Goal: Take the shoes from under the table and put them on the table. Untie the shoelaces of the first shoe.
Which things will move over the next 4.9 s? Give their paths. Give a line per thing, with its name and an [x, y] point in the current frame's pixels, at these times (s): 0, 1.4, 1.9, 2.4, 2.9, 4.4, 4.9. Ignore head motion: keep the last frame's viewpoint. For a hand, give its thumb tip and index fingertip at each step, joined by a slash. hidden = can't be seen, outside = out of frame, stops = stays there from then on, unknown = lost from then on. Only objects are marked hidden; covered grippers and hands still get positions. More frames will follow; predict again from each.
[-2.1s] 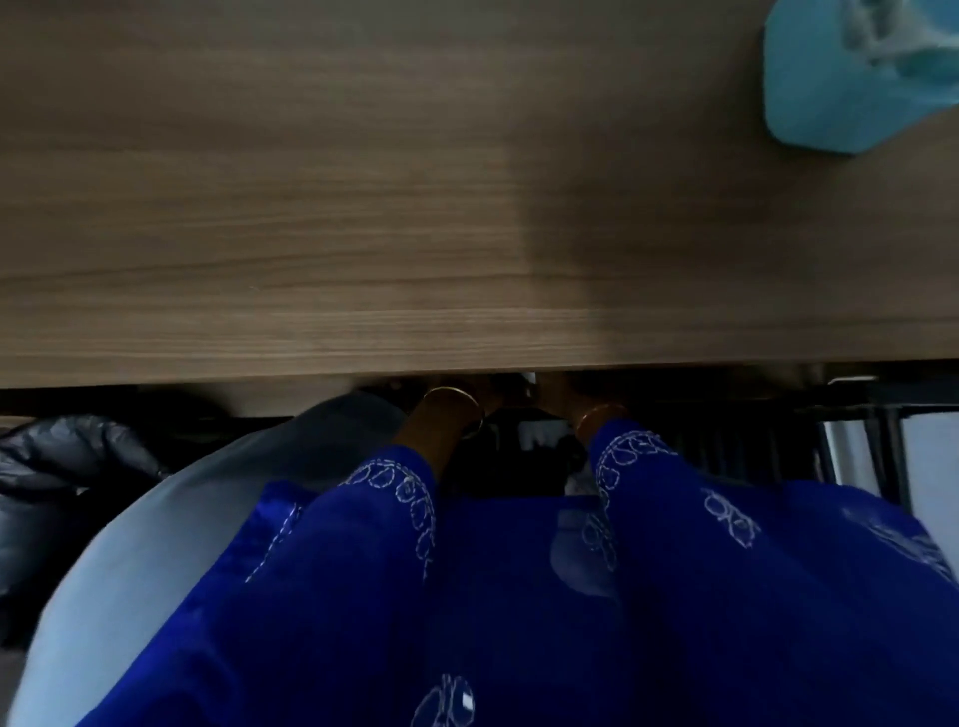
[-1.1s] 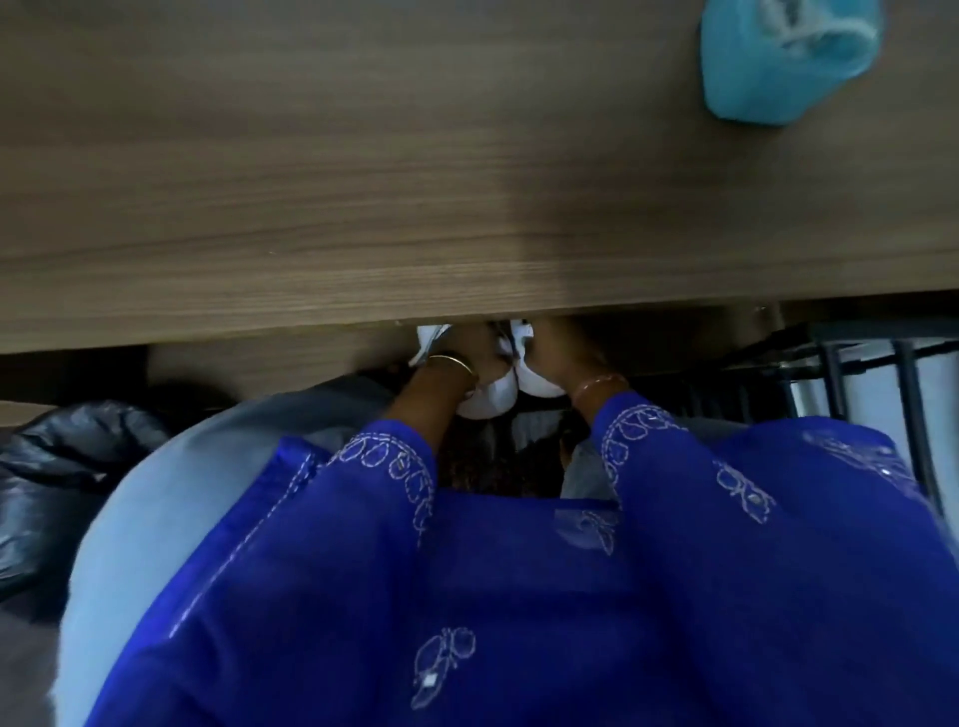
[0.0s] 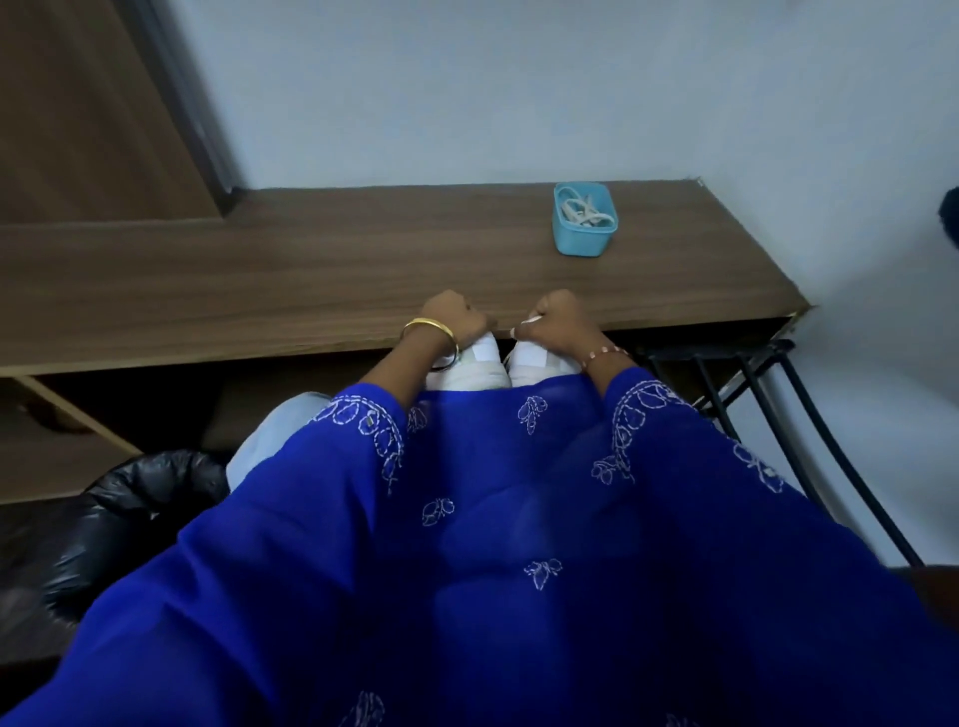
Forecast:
white sneaker: [468, 364] [412, 207] [416, 242] [409, 251] [409, 250] [420, 286] [420, 286]
white sneaker: [539, 361] [501, 207] [474, 233] [472, 239] [472, 240] [479, 247] [479, 247]
off-white shoelace: hidden hidden [385, 133] [385, 133] [385, 133] [388, 103] [400, 107]
left hand: [493, 321]/[472, 337] [430, 101]/[418, 128] [435, 184]/[426, 222] [431, 236]/[424, 268] [430, 234]/[422, 257] [404, 209]/[404, 211] [410, 210]/[408, 226]
right hand: [512, 336]/[535, 342] [461, 128]/[482, 144] [442, 197]/[461, 210] [449, 249]/[466, 258] [459, 239]/[468, 262] [416, 211]/[413, 215] [425, 221]/[422, 224]

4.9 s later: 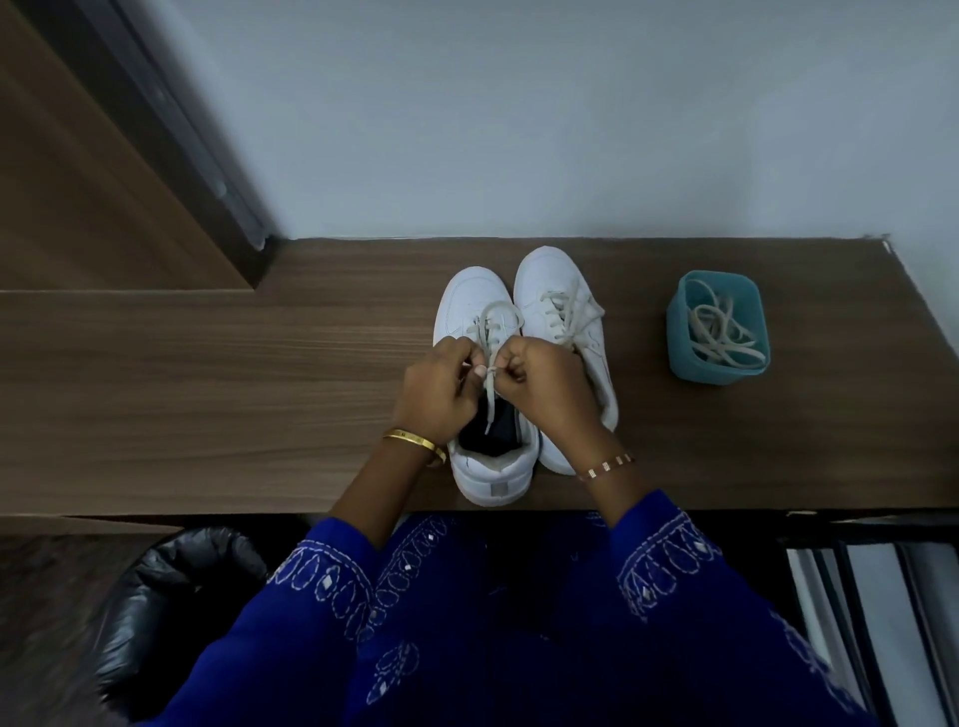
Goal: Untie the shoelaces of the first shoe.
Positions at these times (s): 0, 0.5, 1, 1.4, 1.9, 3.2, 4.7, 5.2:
off-white shoelace: [490, 367] [488, 386] [489, 390] [485, 389] [485, 392] [485, 390] [486, 401] [485, 400]
left hand: [483, 364]/[478, 368] [472, 371]/[474, 374] [473, 374]/[474, 380] [479, 379]/[474, 380] [458, 365]/[462, 376] [474, 378]/[476, 373] [479, 391]/[477, 396] [463, 372]/[468, 405]
right hand: [501, 369]/[497, 371] [500, 362]/[501, 363] [506, 355]/[501, 355] [499, 358]/[494, 348] [529, 329]/[525, 336] [497, 366]/[496, 370] [503, 380]/[498, 377] [513, 391]/[500, 388]

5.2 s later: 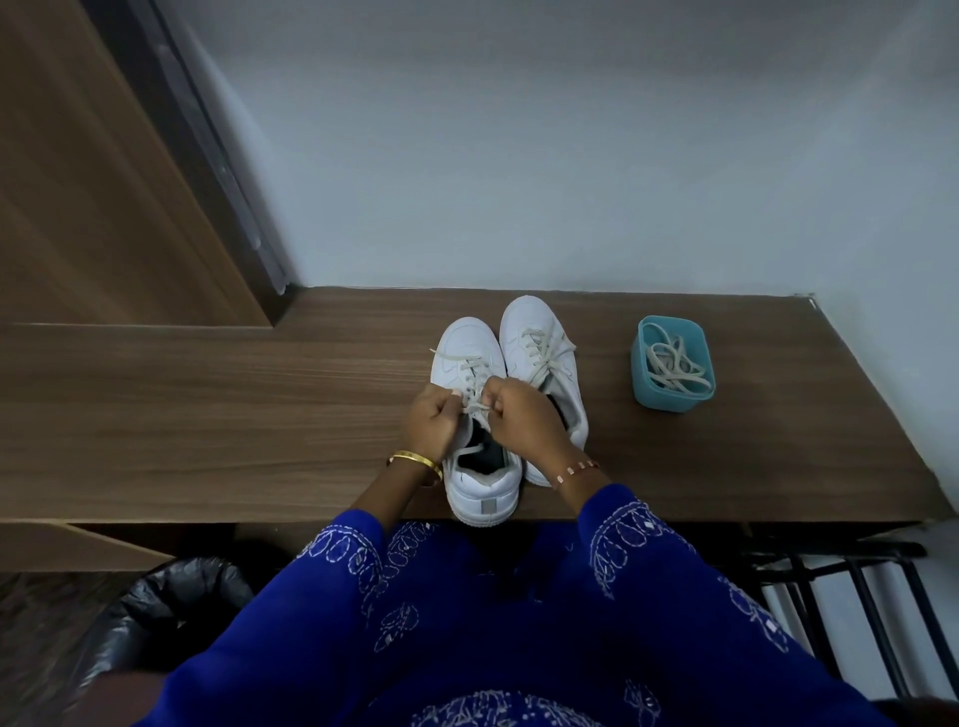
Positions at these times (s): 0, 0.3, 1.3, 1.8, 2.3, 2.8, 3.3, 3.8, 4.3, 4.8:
white sneaker: [475, 420] [475, 420] [477, 421] [485, 425] [492, 434] stops
off-white shoelace: [474, 402] [472, 396] [484, 394] [484, 394] [484, 394] [494, 404] stops
left hand: [455, 392]/[459, 418] [428, 372]/[440, 390] [450, 423]/[448, 403] [465, 426]/[462, 394] [455, 405]/[460, 395] [482, 411]/[486, 411] [472, 415]/[483, 415] stops
right hand: [498, 406]/[487, 404] [508, 380]/[501, 384] [503, 403]/[500, 380] [518, 421]/[512, 385] [529, 393]/[524, 379] [509, 405]/[497, 401] [509, 406]/[504, 411] [505, 410]/[501, 412] [510, 401]/[509, 401] [515, 397]/[516, 402]

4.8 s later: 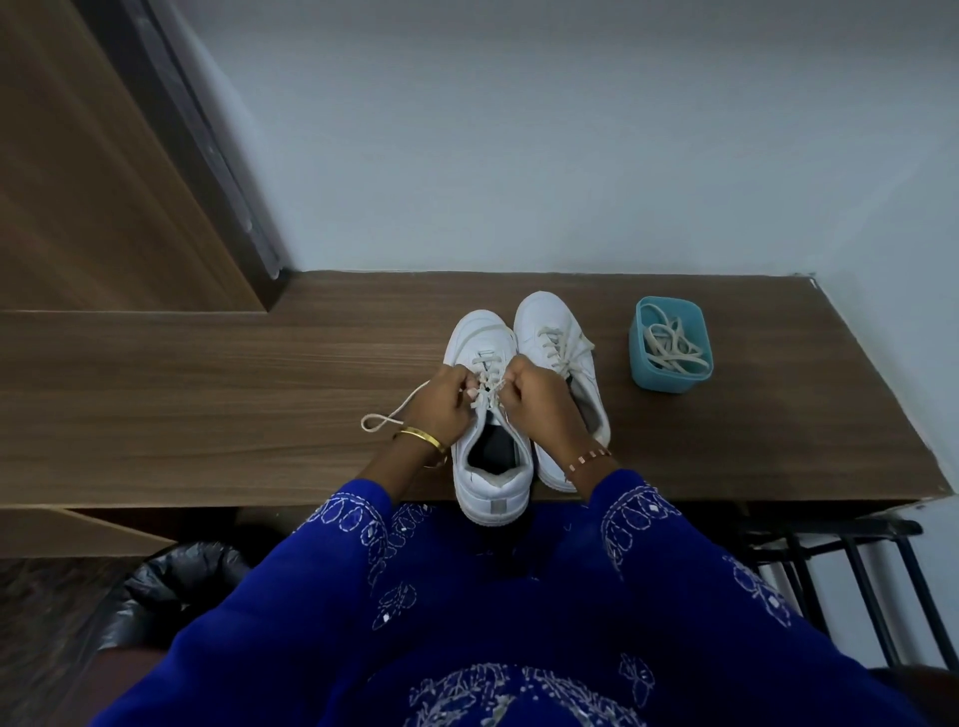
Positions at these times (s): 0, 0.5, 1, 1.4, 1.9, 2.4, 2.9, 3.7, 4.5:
left hand: [465, 393]/[472, 395] [476, 391]/[479, 390] [475, 379]/[475, 383] [449, 382]/[456, 383] [482, 386]/[485, 388] [442, 383]/[445, 387] [481, 400]/[475, 397] [460, 388]/[470, 406] [475, 395]/[473, 397]
right hand: [511, 379]/[512, 384] [506, 380]/[505, 382] [510, 381]/[498, 363] [526, 372]/[525, 380] [503, 377]/[504, 379] [536, 386]/[532, 404] [508, 383]/[503, 391] [511, 385]/[509, 393] [514, 403]/[515, 407]

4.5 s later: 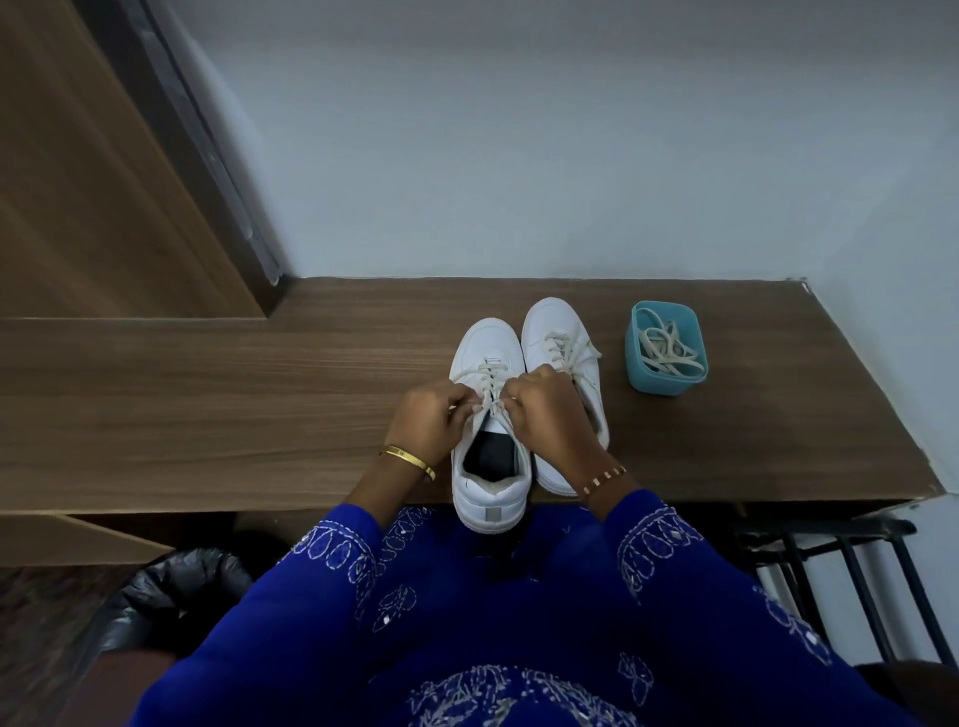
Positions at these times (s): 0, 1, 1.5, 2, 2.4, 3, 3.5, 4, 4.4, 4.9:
left hand: [473, 399]/[471, 401] [470, 415]/[467, 418] [468, 422]/[468, 423] [468, 420]/[467, 422] [471, 421]/[467, 422] [469, 418]/[464, 425] [401, 398]/[417, 393] [471, 397]/[464, 385] [461, 398]/[464, 397] [393, 411]/[381, 392]
right hand: [512, 406]/[513, 410] [507, 392]/[504, 397] [523, 382]/[514, 349] [558, 327]/[546, 335] [518, 424]/[514, 416] [510, 396]/[522, 410] [514, 421]/[521, 430] [505, 421]/[517, 428] [507, 424]/[525, 435] [506, 423]/[525, 434]

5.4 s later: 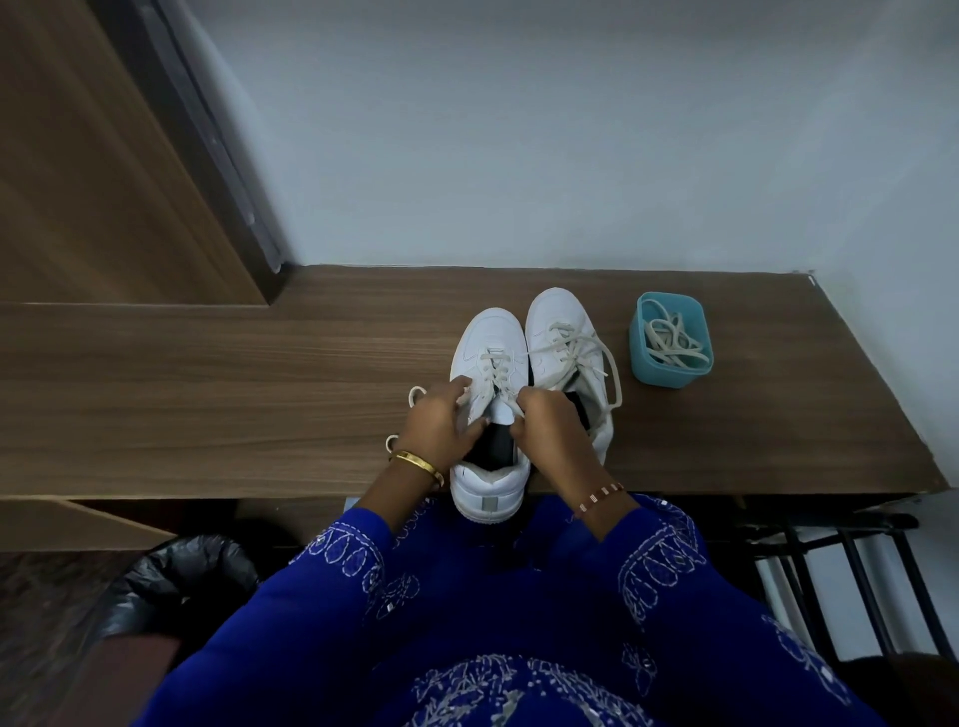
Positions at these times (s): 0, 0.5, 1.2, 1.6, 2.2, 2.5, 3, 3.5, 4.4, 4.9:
left hand: [482, 419]/[470, 381] [451, 424]/[467, 380] [466, 388]/[474, 385] [463, 395]/[471, 393] [462, 379]/[468, 380] [466, 388]/[467, 386] [468, 384]/[468, 380] [435, 381]/[442, 392] [440, 366]/[445, 383] [456, 383]/[452, 383]
right hand: [527, 413]/[533, 420] [530, 428]/[532, 430] [504, 389]/[496, 392] [508, 387]/[500, 380] [518, 379]/[513, 369] [510, 380]/[503, 387] [510, 374]/[506, 359] [543, 366]/[531, 375] [528, 371]/[521, 361] [502, 378]/[483, 353]

